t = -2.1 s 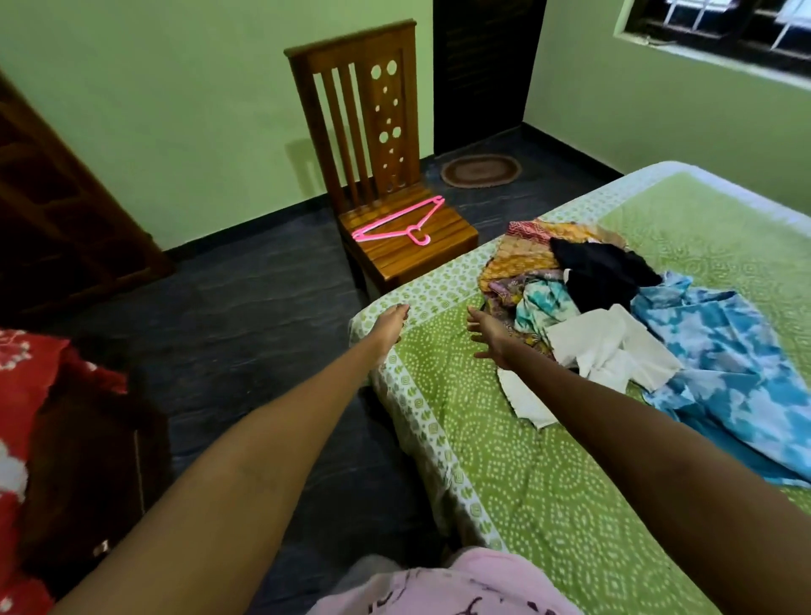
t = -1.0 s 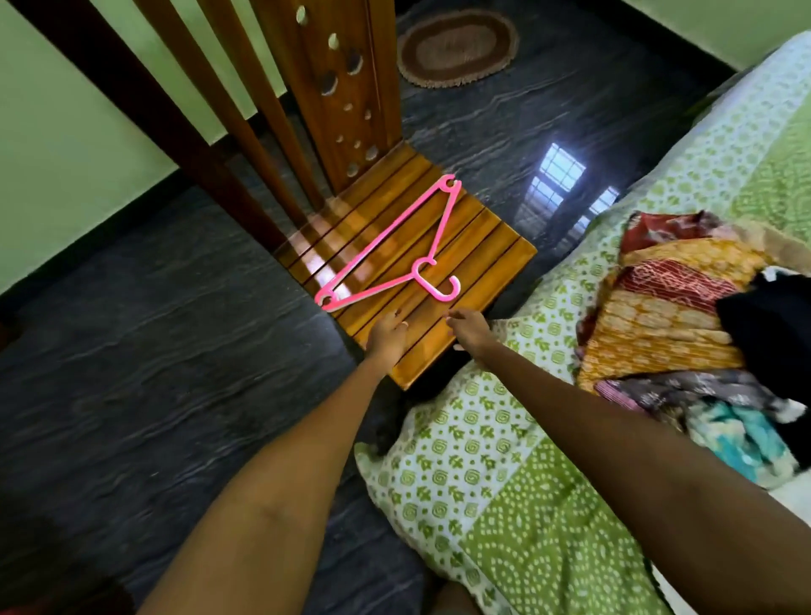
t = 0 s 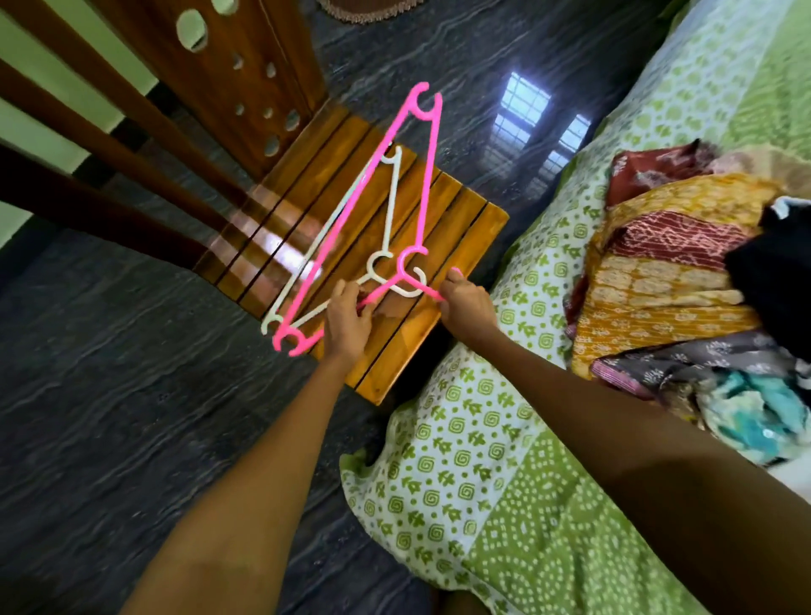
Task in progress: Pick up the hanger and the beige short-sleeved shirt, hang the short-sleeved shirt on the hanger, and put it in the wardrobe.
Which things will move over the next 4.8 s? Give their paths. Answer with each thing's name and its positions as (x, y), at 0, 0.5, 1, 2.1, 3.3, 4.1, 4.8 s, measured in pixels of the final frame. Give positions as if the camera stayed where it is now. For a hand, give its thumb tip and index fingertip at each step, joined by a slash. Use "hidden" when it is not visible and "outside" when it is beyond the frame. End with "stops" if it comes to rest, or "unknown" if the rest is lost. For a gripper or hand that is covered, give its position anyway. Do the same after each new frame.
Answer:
pink plastic hanger: (387, 241) (528, 418) (553, 479) (555, 486) stops
beige short-sleeved shirt: (796, 479) (796, 479) (796, 479) outside outside outside outside
left hand: (368, 307)/(366, 303) (512, 470)/(520, 479) (603, 539)/(582, 529) outside outside outside outside
right hand: (446, 301)/(448, 297) (602, 461)/(599, 458) (675, 550)/(665, 510) outside outside outside unknown

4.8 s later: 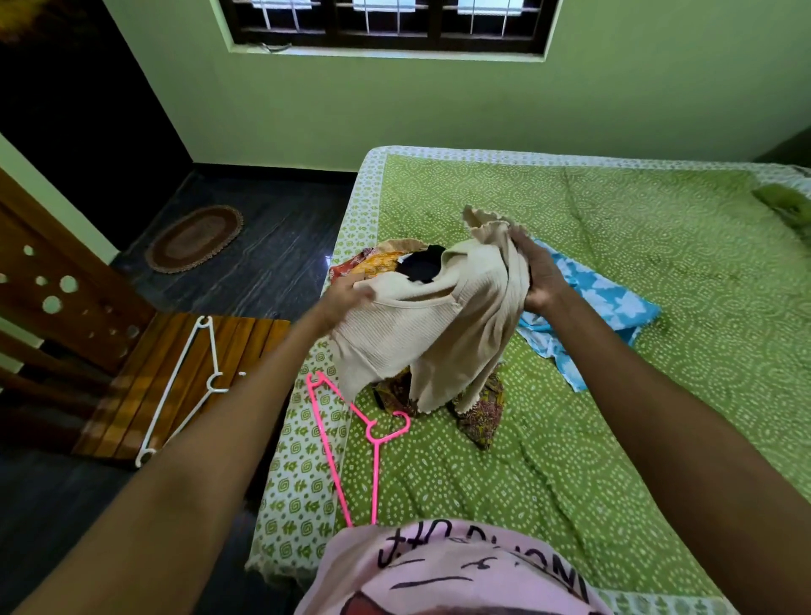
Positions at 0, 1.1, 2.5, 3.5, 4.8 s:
pink plastic hanger: (359, 441) (359, 441) (497, 422) (515, 381) (514, 341)
beige short-sleeved shirt: (437, 317) (438, 362) (452, 368) (423, 372) (425, 352)
left hand: (382, 290)/(380, 293) (389, 327)/(390, 323) (390, 339)/(394, 335) (407, 300)/(410, 296) (453, 257)/(449, 253)
right hand: (503, 235)/(483, 242) (402, 446)/(398, 446) (516, 425)/(510, 419) (535, 375)/(529, 376) (538, 328)/(532, 335)

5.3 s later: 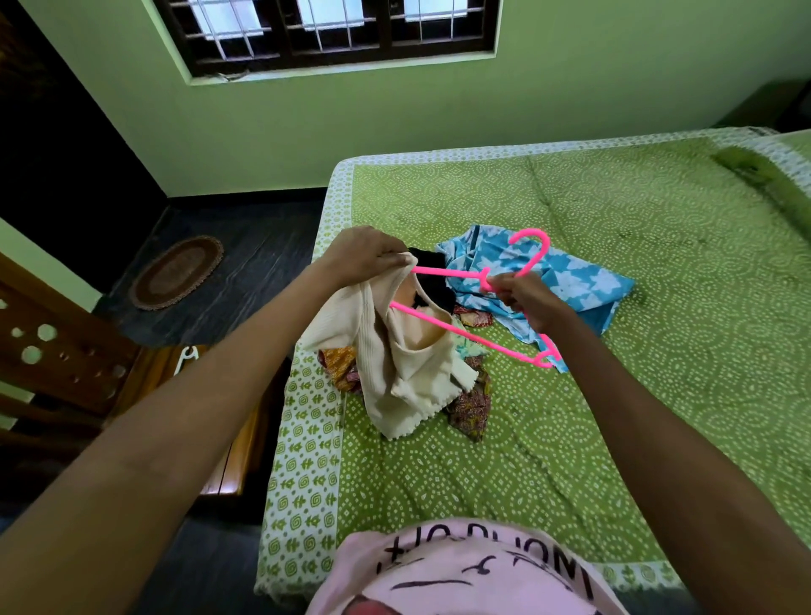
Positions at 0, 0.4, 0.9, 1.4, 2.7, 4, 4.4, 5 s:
pink plastic hanger: (471, 298) (470, 280) (482, 210) (439, 218) (437, 281) (372, 275) (367, 274) (361, 277)
beige short-sleeved shirt: (393, 349) (389, 355) (392, 340) (387, 335) (373, 350) (376, 359) (376, 359) (386, 346)
left hand: (406, 252)/(403, 251) (403, 251)/(395, 266) (370, 225)/(373, 237) (337, 237)/(342, 247) (376, 250)/(373, 262) (346, 244)/(330, 267) (357, 246)/(316, 277) (359, 272)/(314, 291)
right hand: (493, 281)/(485, 293) (491, 260)/(510, 258) (420, 295)/(423, 305) (492, 244)/(495, 251) (431, 266)/(434, 275) (438, 308)/(426, 309) (405, 319)/(413, 313) (478, 263)/(480, 262)

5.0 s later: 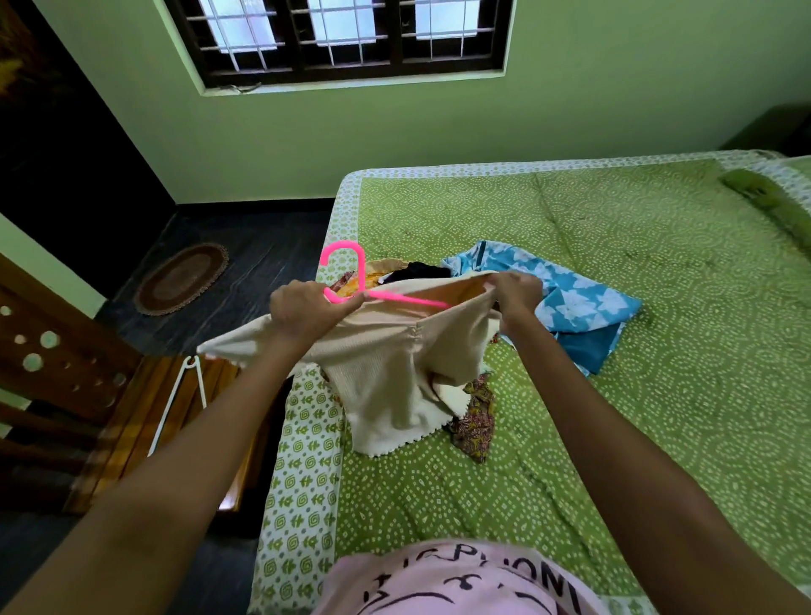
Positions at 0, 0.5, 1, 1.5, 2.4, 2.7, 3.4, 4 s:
pink plastic hanger: (370, 297) (380, 251) (401, 251) (437, 216) (437, 202) (432, 196) (476, 193) (523, 195)
beige short-sleeved shirt: (393, 368) (395, 347) (409, 345) (427, 341) (431, 328) (433, 329) (480, 327) (505, 342)
left hand: (368, 293)/(321, 309) (376, 243)/(326, 270) (367, 240)/(359, 259) (339, 228)/(339, 221) (368, 217)/(375, 218) (370, 207)/(377, 207) (416, 207)/(419, 193) (426, 215)/(431, 211)
right hand: (488, 285)/(490, 284) (470, 252)/(475, 240) (440, 253)/(453, 255) (493, 223)/(505, 237) (507, 223)/(508, 225) (529, 225)/(531, 217) (548, 208)/(546, 195) (598, 211)/(599, 219)

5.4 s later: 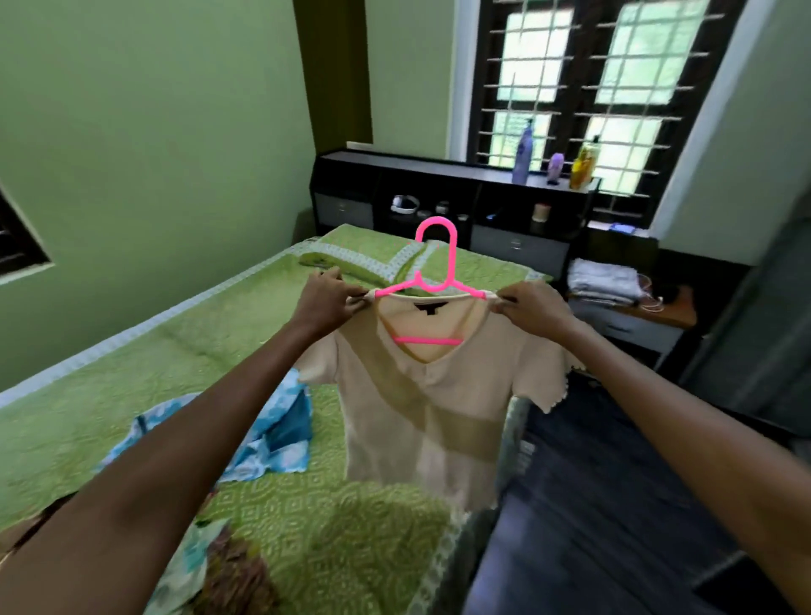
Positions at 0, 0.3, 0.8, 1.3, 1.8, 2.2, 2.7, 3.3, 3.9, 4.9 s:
pink plastic hanger: (435, 292) (560, 278) (703, 259) outside outside outside outside outside hidden hidden
beige short-sleeved shirt: (424, 399) (531, 378) (650, 362) (761, 309) outside outside outside outside hidden hidden
left hand: (364, 299)/(361, 290) (493, 276)/(490, 269) (633, 254)/(632, 248) (776, 191)/(776, 194) outside outside outside outside outside outside
right hand: (494, 303)/(512, 313) (627, 298)/(642, 313) (772, 289)/(776, 304) outside outside outside outside unknown

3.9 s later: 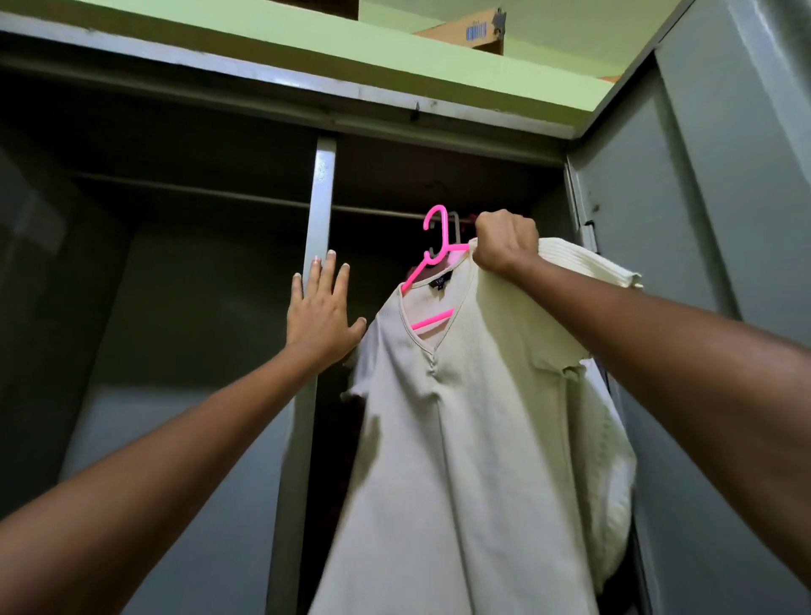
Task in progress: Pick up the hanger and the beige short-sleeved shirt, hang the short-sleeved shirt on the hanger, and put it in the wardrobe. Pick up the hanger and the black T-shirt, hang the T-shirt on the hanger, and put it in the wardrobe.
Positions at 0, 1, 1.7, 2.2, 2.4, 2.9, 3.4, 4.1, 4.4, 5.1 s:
pink plastic hanger: (437, 260) (410, 248) (420, 258) (419, 256) (416, 262) (422, 260) hidden hidden hidden hidden
beige short-sleeved shirt: (469, 437) (414, 386) (424, 400) (427, 404) (421, 421) (419, 413) (419, 413) hidden hidden hidden
left hand: (365, 310)/(342, 256) (362, 311)/(340, 288) (356, 315)/(338, 307) (348, 318)/(335, 316) (349, 323)/(338, 315) (376, 348)/(365, 341) outside unknown
right hand: (491, 241)/(484, 242) (441, 233)/(437, 230) (452, 245)/(458, 241) (462, 243)/(464, 237) (427, 262)/(433, 254) (396, 281)/(400, 294) outside unknown

